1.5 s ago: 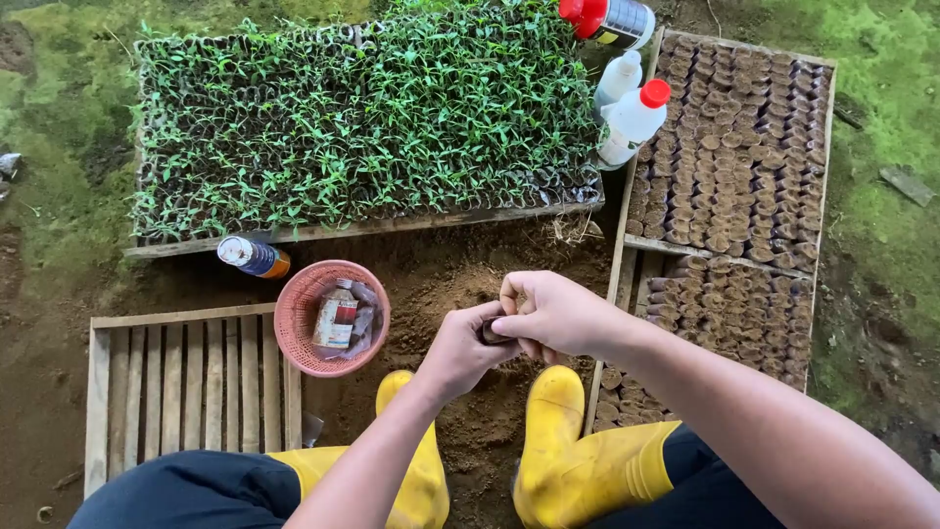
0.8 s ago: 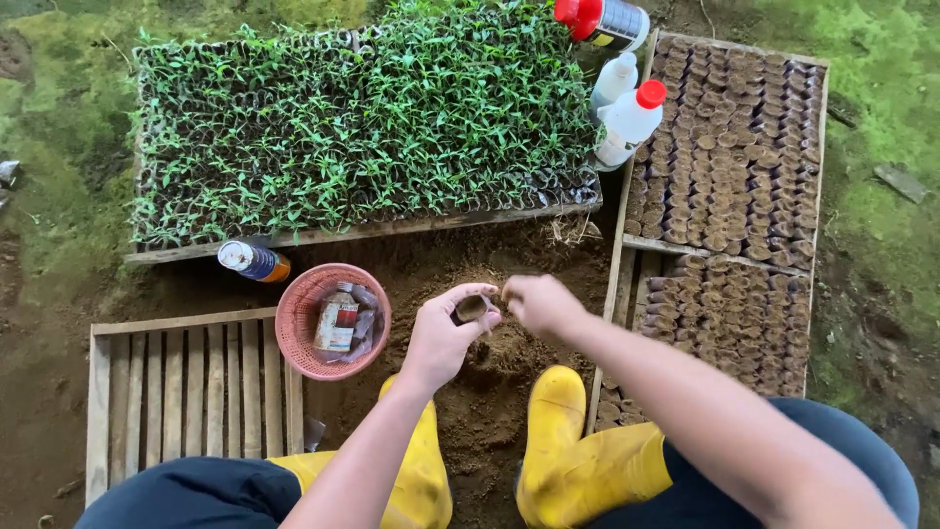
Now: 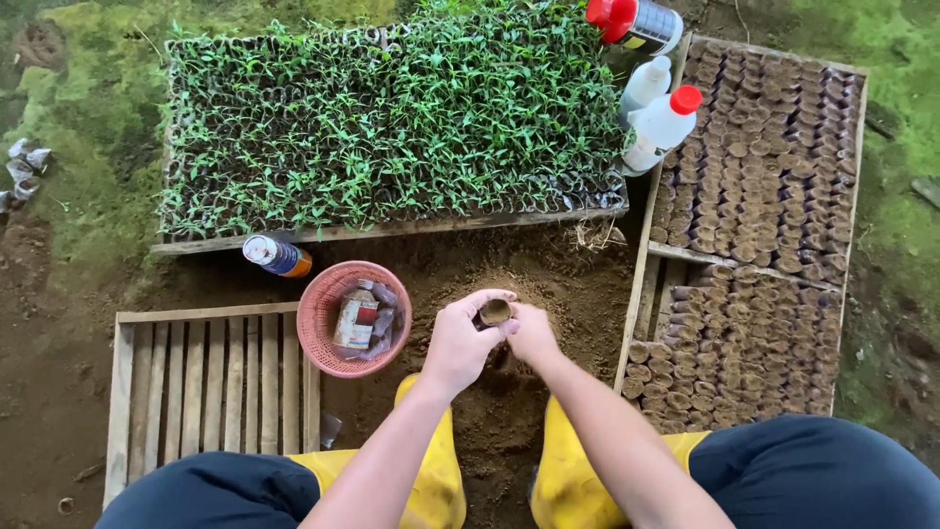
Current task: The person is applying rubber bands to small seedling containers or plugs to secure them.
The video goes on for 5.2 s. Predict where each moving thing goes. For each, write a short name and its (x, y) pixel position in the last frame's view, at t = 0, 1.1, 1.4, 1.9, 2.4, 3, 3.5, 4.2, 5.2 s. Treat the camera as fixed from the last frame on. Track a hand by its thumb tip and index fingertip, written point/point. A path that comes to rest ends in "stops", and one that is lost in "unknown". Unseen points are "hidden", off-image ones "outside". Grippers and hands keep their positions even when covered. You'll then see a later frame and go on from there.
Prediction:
small soil-filled plastic seedling bag: (493, 313) (505, 330) (510, 329) (514, 328) (518, 328) (520, 326) (519, 325) (521, 322) (516, 308)
left hand: (515, 323)/(514, 296) (522, 347)/(529, 318) (527, 341)/(533, 310) (532, 341)/(539, 304) (542, 343)/(540, 310) (544, 344)/(541, 308) (536, 340)/(539, 307) (532, 333)/(532, 309) (505, 328)/(518, 289)
right hand: (505, 320)/(502, 321) (519, 321)/(509, 327) (521, 322)/(521, 328) (532, 319)/(531, 330) (528, 320)/(537, 313) (518, 329)/(539, 314) (516, 320)/(530, 290) (517, 313)/(519, 288) (515, 317)/(525, 280)

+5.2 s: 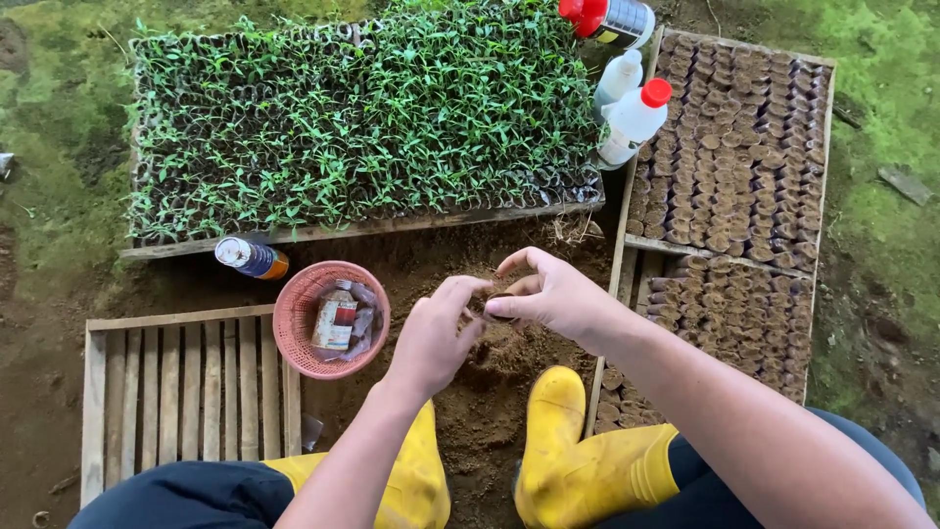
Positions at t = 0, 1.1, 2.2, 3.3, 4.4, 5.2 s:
left hand: (479, 323)/(491, 284) (512, 328)/(511, 297) (494, 312)/(488, 277) (500, 323)/(498, 285) (517, 334)/(514, 295) (517, 337)/(516, 303)
right hand: (486, 312)/(497, 275) (481, 315)/(488, 279) (500, 340)/(502, 333) (517, 303)/(505, 308) (496, 316)/(508, 276) (486, 323)/(487, 283)

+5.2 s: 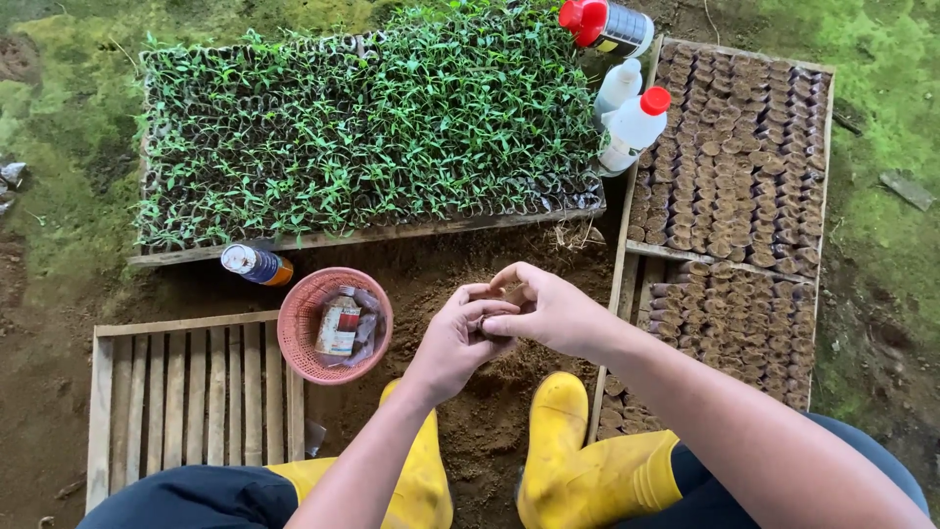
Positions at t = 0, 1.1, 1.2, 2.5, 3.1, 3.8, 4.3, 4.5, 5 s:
small soil-filled plastic seedling bag: (496, 320) (498, 319) (497, 323) (495, 320) (492, 320) (487, 313) (499, 317) (511, 310) (604, 271)
left hand: (517, 342)/(515, 308) (513, 340)/(514, 307) (516, 343)/(514, 307) (509, 336)/(507, 305) (506, 337)/(509, 302) (505, 324)/(502, 298) (515, 327)/(514, 299) (522, 328)/(521, 291) (530, 300)/(534, 280)
right hand: (486, 328)/(486, 289) (488, 338)/(486, 296) (489, 313)/(489, 294) (482, 312)/(486, 289) (481, 315)/(486, 289) (507, 308)/(504, 303) (522, 310)/(521, 314) (540, 298)/(534, 307) (629, 266)/(622, 272)

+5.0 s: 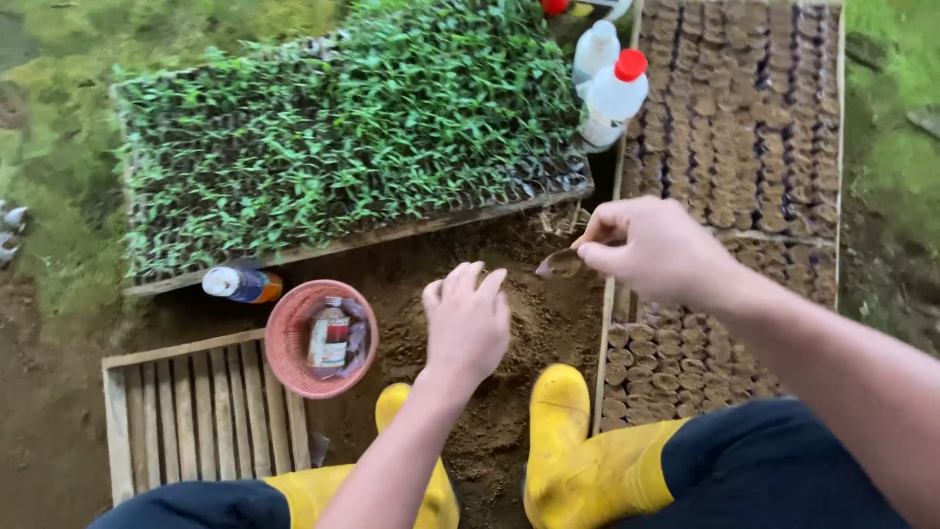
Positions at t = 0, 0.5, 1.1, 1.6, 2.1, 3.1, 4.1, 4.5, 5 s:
small soil-filled plastic seedling bag: (561, 263) (680, 241) (664, 247) (666, 249) (668, 250) hidden hidden hidden hidden
left hand: (498, 297)/(504, 274) (637, 244)/(645, 242) (637, 227)/(643, 236) (645, 226)/(653, 238) (655, 232)/(656, 238) (553, 265)/(555, 272) (349, 339)/(347, 338) (332, 334)/(325, 330) (405, 370)/(403, 367)
right hand: (586, 255)/(581, 262) (701, 239)/(700, 236) (678, 246)/(678, 243) (694, 248)/(672, 240) (690, 255)/(663, 241) (561, 255)/(586, 265) (368, 318)/(359, 321) (374, 328)/(366, 330) (411, 371)/(401, 358)

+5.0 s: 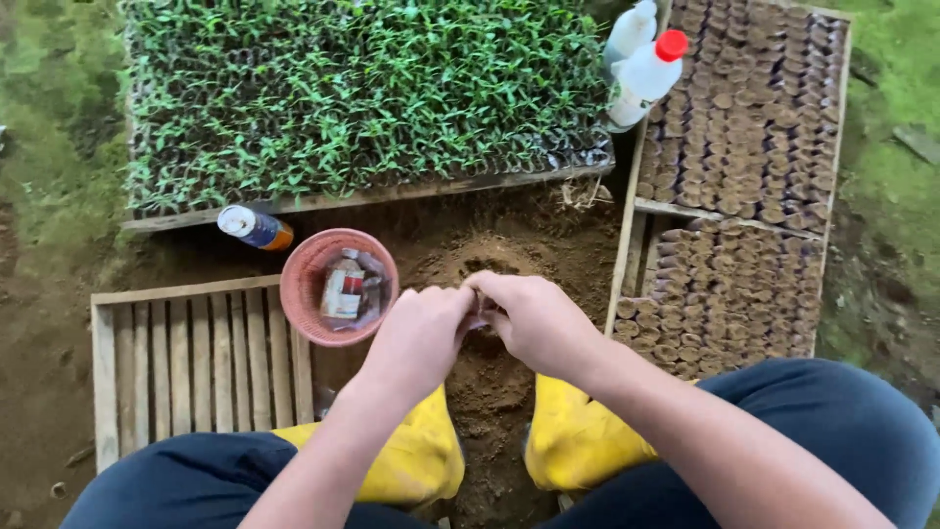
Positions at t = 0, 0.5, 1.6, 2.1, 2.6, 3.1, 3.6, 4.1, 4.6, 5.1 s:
small clear plastic seedling bag: (479, 306) (501, 280) (500, 270) (501, 268) (495, 269) (476, 257) (473, 262) (472, 273) (479, 284) (491, 285)
left hand: (465, 319)/(462, 316) (498, 288)/(488, 273) (465, 271)/(481, 254) (486, 270)/(493, 260) (498, 271)/(502, 272) (476, 262)/(476, 264) (471, 270)/(471, 270) (470, 303)/(479, 284) (474, 313)/(484, 295) (487, 317)/(494, 304)
right hand: (482, 317)/(473, 304) (516, 281)/(509, 268) (517, 277)/(519, 273) (510, 277)/(511, 275) (505, 281)/(502, 278) (506, 270)/(501, 271) (510, 278)/(515, 288) (488, 316)/(486, 287) (504, 280)/(494, 266) (500, 290)/(488, 282)

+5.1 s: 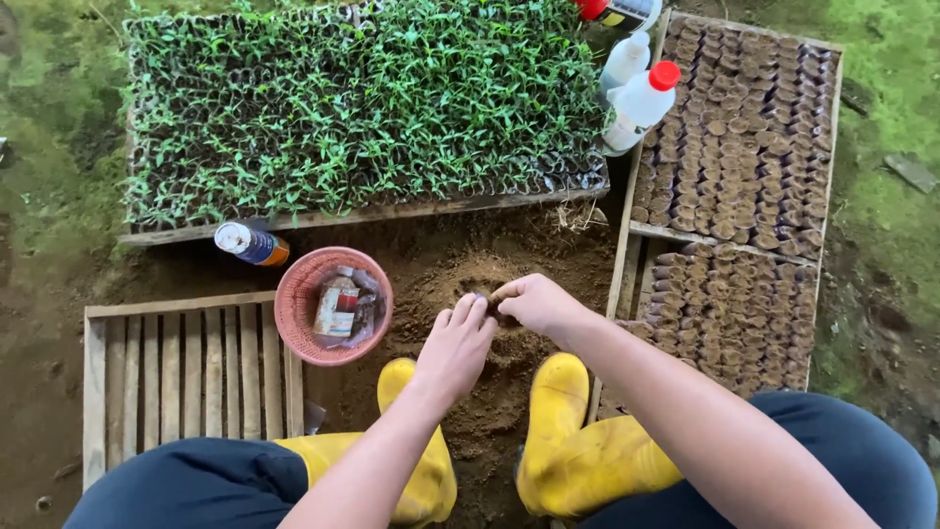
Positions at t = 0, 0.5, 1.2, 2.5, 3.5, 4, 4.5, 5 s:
small clear plastic seedling bag: (486, 307) (484, 308) (479, 310) (466, 310) (489, 329) (491, 325) (493, 326) (477, 312)
left hand: (481, 339)/(489, 327) (476, 341)/(490, 329) (473, 338)/(485, 321) (417, 278)/(471, 274) (439, 275)/(498, 296) (453, 279)/(508, 303) (458, 283)/(511, 307) (428, 280)/(490, 295)
right hand: (495, 313)/(482, 304) (502, 298)/(484, 296) (504, 296)/(483, 291) (468, 310)/(453, 298) (488, 329)/(490, 306) (490, 324)/(496, 302) (493, 319)/(497, 298) (505, 260)/(497, 265)

